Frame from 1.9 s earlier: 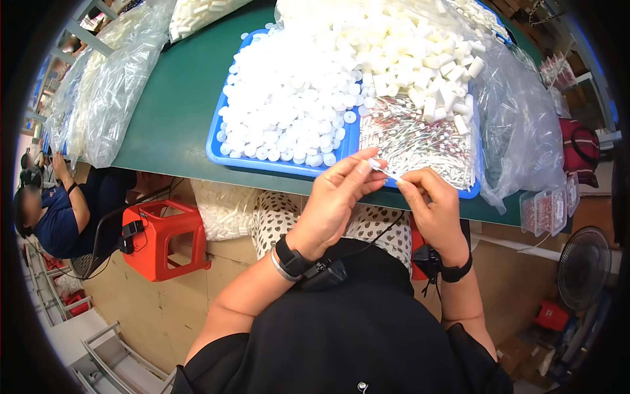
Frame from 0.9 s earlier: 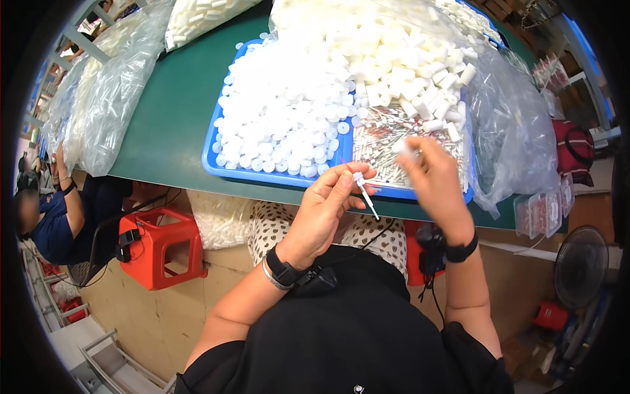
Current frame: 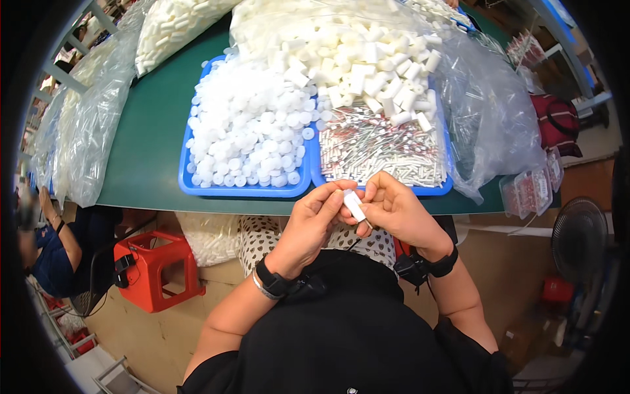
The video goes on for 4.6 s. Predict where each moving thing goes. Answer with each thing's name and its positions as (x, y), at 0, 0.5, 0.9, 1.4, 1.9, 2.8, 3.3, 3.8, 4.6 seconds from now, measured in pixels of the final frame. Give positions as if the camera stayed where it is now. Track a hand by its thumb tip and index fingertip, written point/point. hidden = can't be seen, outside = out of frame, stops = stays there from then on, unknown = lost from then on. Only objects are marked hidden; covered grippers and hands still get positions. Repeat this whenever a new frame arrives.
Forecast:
white plastic disc with thin stem: (348, 194) (337, 206) (328, 197) (321, 199) (332, 217) (323, 199) (320, 198) (314, 204) hidden
white foam cylinder: (355, 208) (355, 217) (349, 202) (341, 200) (344, 215) (332, 202) (329, 203) (323, 211) hidden
small dark clear tube: hidden hidden (393, 199) (359, 206) hidden hidden hidden hidden hidden
left hand: (342, 194)/(353, 185) (349, 202)/(351, 200) (339, 189)/(352, 195) (336, 192)/(343, 191) (360, 223)/(364, 188) (315, 184)/(342, 170) (302, 185)/(337, 172) (290, 191)/(323, 175) (299, 181)/(303, 171)
right hand: (363, 203)/(365, 198) (460, 145)/(467, 143) (397, 206)/(397, 185) (364, 215)/(363, 197) (354, 220)/(344, 207) (328, 207)/(329, 194) (325, 208)/(325, 194) (330, 198)/(318, 215) (360, 159)/(353, 152)

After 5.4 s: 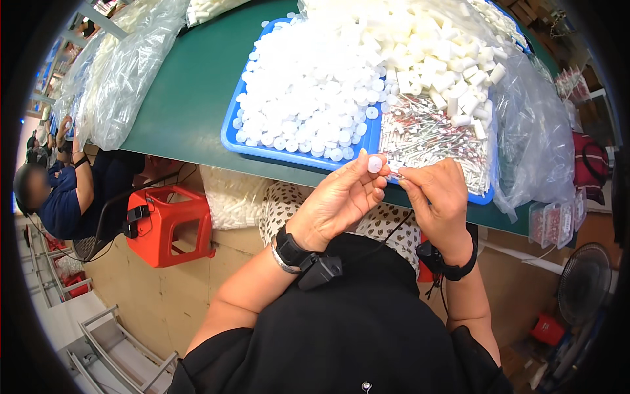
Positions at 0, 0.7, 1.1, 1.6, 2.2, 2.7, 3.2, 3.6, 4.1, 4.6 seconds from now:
translucent white plastic disc: (375, 164) (378, 165) (386, 169) (391, 174) (382, 168) (376, 160) (385, 161) (397, 172) (385, 171) (402, 175)
thin white sleeved wire: (396, 174) (394, 175) (400, 174) (398, 180) (401, 184) (395, 170) (403, 174) (404, 179) (401, 187) (414, 198)
white foam cylinder: hidden hidden hidden hidden hidden hidden hidden (462, 121) (464, 117) (422, 179)
left hand: (360, 151)/(380, 159) (365, 156)/(381, 160) (377, 164)/(391, 166) (384, 170)/(395, 173) (374, 161)/(387, 160) (368, 154)/(380, 154) (376, 156)/(385, 152) (390, 168)/(400, 161) (377, 162)/(392, 162) (395, 164)/(410, 164)
right hand: (403, 181)/(408, 174) (406, 186)/(406, 175) (406, 183)/(405, 170) (399, 188)/(400, 176) (440, 168)/(436, 163) (436, 164)/(434, 161) (421, 181)/(425, 176) (411, 182)/(402, 180) (466, 127)/(471, 119) (418, 192)/(423, 179)

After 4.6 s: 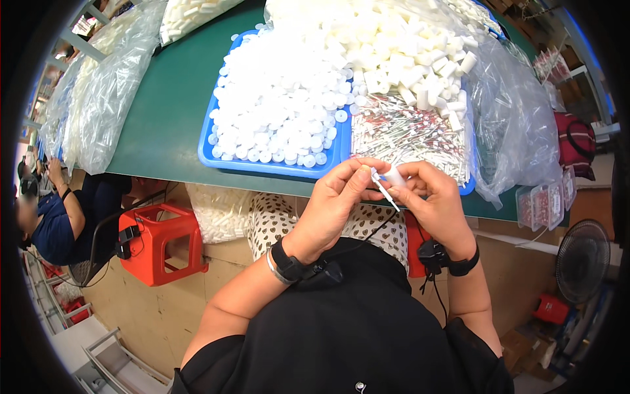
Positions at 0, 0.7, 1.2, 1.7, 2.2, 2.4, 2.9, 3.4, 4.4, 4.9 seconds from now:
translucent white plastic disc: (374, 174) (380, 191) (366, 200) (353, 188) (347, 190) (357, 202) (360, 200) (351, 189) (350, 176) (343, 192)
thin white sleeved wire: (388, 196) (392, 212) (394, 223) hidden hidden hidden hidden hidden hidden hidden
white foam cylinder: (394, 177) (386, 206) (385, 213) (375, 194) (367, 190) (371, 203) (373, 203) (357, 193) (357, 186) (347, 203)
small dark clear tube: hidden hidden hidden (393, 204) (386, 193) (393, 207) hidden hidden hidden hidden
left hand: (365, 165)/(381, 162) (376, 191)/(384, 180) (384, 204)/(387, 195) (366, 180)/(377, 187) (367, 185)/(370, 179) (381, 209)/(385, 184) (359, 185)/(382, 171) (346, 172)/(375, 166) (333, 169)/(363, 155) (331, 168)/(367, 166)
right hand: (393, 190)/(398, 176) (392, 198)/(389, 198) (480, 157)/(484, 150) (398, 214)/(398, 194) (386, 206)/(388, 185) (384, 214)/(385, 197) (367, 211)/(372, 194) (352, 199)/(358, 185) (356, 190)/(353, 180) (360, 188)/(341, 208)

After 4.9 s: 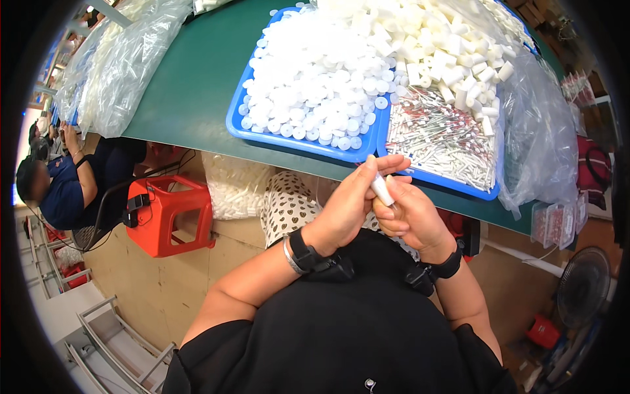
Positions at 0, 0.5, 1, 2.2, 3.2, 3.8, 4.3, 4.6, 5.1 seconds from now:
translucent white plastic disc: hidden hidden hidden (379, 149) (386, 151) (400, 166) (392, 161) (385, 157) (384, 152)
thin white sleeved wire: hidden hidden hidden (401, 166) (405, 167) (420, 176) (407, 179) (404, 178) (405, 162)
left hand: (367, 153)/(401, 157) (343, 191)/(352, 200) (367, 133)/(371, 115) (367, 138)/(387, 147) (379, 149)/(390, 151) (393, 165)/(405, 168) (380, 157)/(393, 159) (376, 154)/(387, 155) (376, 149)/(386, 146)
right hand: (393, 177)/(371, 195) (368, 216)/(379, 201) (412, 147)/(409, 140) (409, 174)/(411, 173) (417, 177)/(422, 173) (409, 175)/(405, 179) (411, 171)/(406, 172) (431, 159)/(428, 157) (424, 158)/(424, 152)

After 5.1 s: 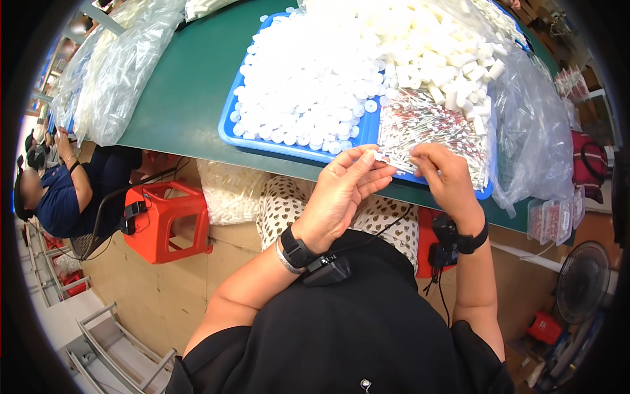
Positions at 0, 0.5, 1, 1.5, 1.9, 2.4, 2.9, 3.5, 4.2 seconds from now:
translucent white plastic disc: (375, 155) (375, 150) (374, 150) (391, 166) (383, 167) (395, 168) (391, 183) (391, 191) (376, 187)
thin white sleeved wire: (396, 164) (397, 161) (396, 160) (398, 172) (402, 180) (408, 192) (400, 210) stops
white foam cylinder: hidden hidden hidden hidden hidden (410, 171) (404, 201) (400, 205) (390, 201)
left hand: (367, 152)/(377, 149) (363, 147)/(373, 143) (363, 147)/(373, 143) (385, 167)/(394, 157) (374, 162)/(385, 151) (389, 164)/(402, 160) (385, 176)/(399, 177) (400, 203)/(405, 178) (390, 191)/(393, 187)
right hand: (416, 160)/(416, 153) (412, 172)/(415, 164) (414, 170)/(418, 163) (403, 175)/(398, 175) (449, 98)/(458, 97) (415, 177)/(408, 164) (407, 201)/(403, 186) (420, 194)/(418, 191) (502, 127)/(511, 113)

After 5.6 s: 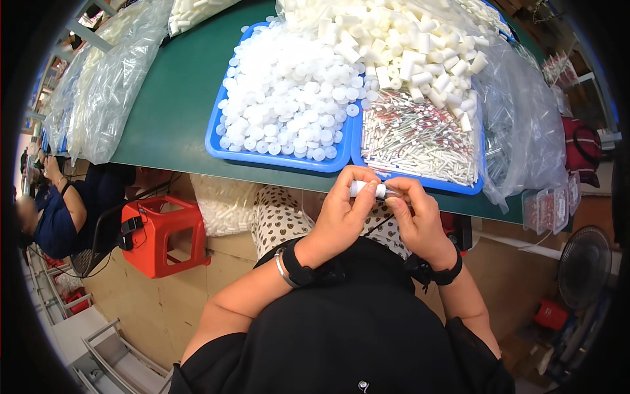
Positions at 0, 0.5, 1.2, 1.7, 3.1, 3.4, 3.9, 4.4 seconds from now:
left hand: (375, 189)/(378, 180) (382, 195)/(395, 169) (345, 166)/(377, 158) (339, 170)/(370, 164) (318, 173)/(320, 164) (332, 150)/(336, 133) (331, 138)/(329, 132) (327, 126)/(326, 117)
right hand: (386, 203)/(390, 188) (372, 206)/(375, 192) (359, 195)/(367, 176) (357, 195)/(356, 192) (363, 211)/(367, 195) (397, 138)/(390, 130) (413, 141)/(412, 130) (407, 151)/(411, 143)

